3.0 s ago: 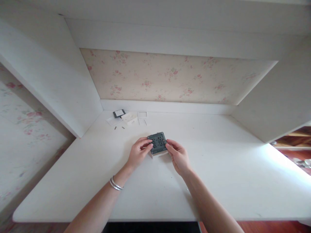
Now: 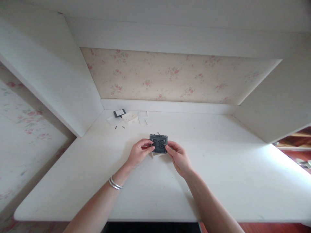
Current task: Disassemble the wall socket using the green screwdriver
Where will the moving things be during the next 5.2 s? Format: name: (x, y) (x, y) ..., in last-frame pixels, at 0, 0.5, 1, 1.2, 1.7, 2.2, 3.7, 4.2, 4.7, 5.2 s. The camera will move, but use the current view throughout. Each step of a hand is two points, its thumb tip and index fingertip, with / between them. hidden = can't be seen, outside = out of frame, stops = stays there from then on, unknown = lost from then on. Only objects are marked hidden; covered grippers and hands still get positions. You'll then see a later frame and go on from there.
dark gray socket module: (158, 144) (158, 144) (158, 144) (158, 144) (158, 144) (158, 144) (158, 144) (158, 144) (158, 145) (153, 147)
left hand: (154, 147)/(153, 144) (154, 146)/(153, 144) (154, 146)/(153, 145) (154, 147)/(153, 145) (154, 147)/(152, 146) (154, 147)/(152, 146) (154, 147)/(153, 146) (154, 147)/(153, 146) (153, 146)/(153, 144) (156, 152)/(158, 148)
right hand: (167, 146)/(165, 143) (167, 146)/(165, 143) (167, 146)/(166, 143) (167, 146)/(165, 143) (167, 146)/(165, 143) (167, 146)/(165, 143) (167, 146)/(164, 143) (167, 146)/(165, 142) (167, 146)/(165, 143) (161, 150)/(158, 147)

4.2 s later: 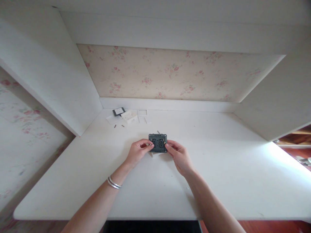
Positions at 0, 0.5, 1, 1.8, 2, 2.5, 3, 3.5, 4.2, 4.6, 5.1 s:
dark gray socket module: (157, 143) (157, 144) (152, 146) (151, 148) (152, 147) (152, 148) (152, 148) (152, 148) (153, 148) (152, 146) (132, 132)
small metal screw: hidden hidden hidden hidden hidden hidden hidden (141, 138) (121, 138) (117, 137) (112, 137)
left hand: (154, 146)/(153, 144) (153, 144)/(153, 143) (156, 151)/(158, 147) (154, 149)/(155, 148) (154, 150)/(157, 149) (155, 151)/(157, 150) (154, 150)/(156, 149) (140, 139)/(141, 139) (120, 137)/(119, 138) (123, 135)/(123, 136) (123, 137)/(124, 137)
right hand: (167, 145)/(165, 141) (167, 145)/(165, 142) (161, 149)/(158, 146) (158, 150)/(156, 147) (159, 149)/(157, 147) (160, 149)/(157, 147) (160, 149)/(158, 147) (161, 148)/(159, 146) (161, 149)/(159, 146) (161, 148)/(159, 145) (138, 131)/(138, 130)

